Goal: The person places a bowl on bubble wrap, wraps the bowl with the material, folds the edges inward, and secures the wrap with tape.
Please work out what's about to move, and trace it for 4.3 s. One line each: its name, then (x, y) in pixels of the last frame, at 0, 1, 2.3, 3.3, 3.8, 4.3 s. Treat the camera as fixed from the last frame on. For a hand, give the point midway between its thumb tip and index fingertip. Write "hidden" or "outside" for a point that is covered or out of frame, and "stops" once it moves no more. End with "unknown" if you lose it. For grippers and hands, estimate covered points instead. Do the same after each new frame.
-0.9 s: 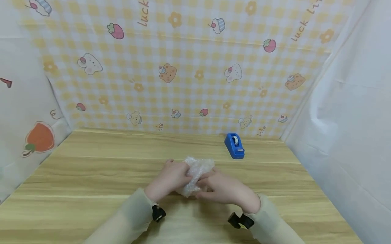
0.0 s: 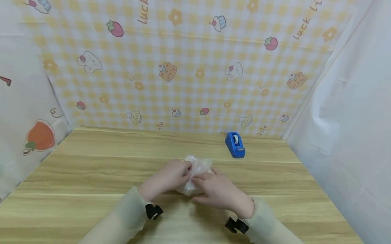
left hand: (188, 176) (191, 188) (190, 190) stops
right hand: (190, 191) (194, 188) (193, 184) (243, 144) (240, 147) (239, 146)

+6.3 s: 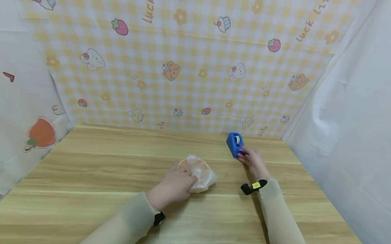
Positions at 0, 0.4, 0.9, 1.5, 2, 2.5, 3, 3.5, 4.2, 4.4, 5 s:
strip of clear tape: hidden hidden (241, 150) (241, 152) (242, 153) (242, 155) (227, 155) (196, 162) (194, 171) hidden hidden
right hand: (240, 148) (243, 153) (242, 154) (239, 158) (239, 159) (239, 158) (225, 157) (196, 166) (193, 172) (194, 176) (195, 177)

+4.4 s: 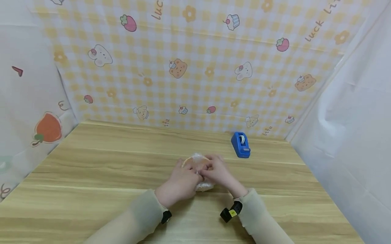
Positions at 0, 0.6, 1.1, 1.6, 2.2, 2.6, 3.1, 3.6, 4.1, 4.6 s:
right hand: (199, 174) (200, 175) (201, 176) (203, 174) (204, 177) (205, 176) (205, 177) (204, 177) (205, 176) (205, 167)

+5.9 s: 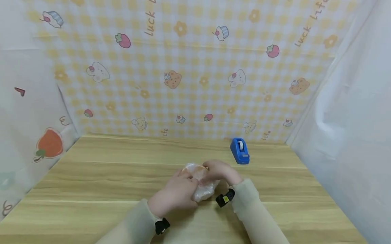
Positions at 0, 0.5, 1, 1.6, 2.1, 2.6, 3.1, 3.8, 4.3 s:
left hand: (194, 197) (196, 198) (196, 194) (196, 192) (195, 193) (195, 194) (197, 189) (196, 189) (192, 179)
right hand: (199, 175) (200, 172) (199, 169) (196, 169) stops

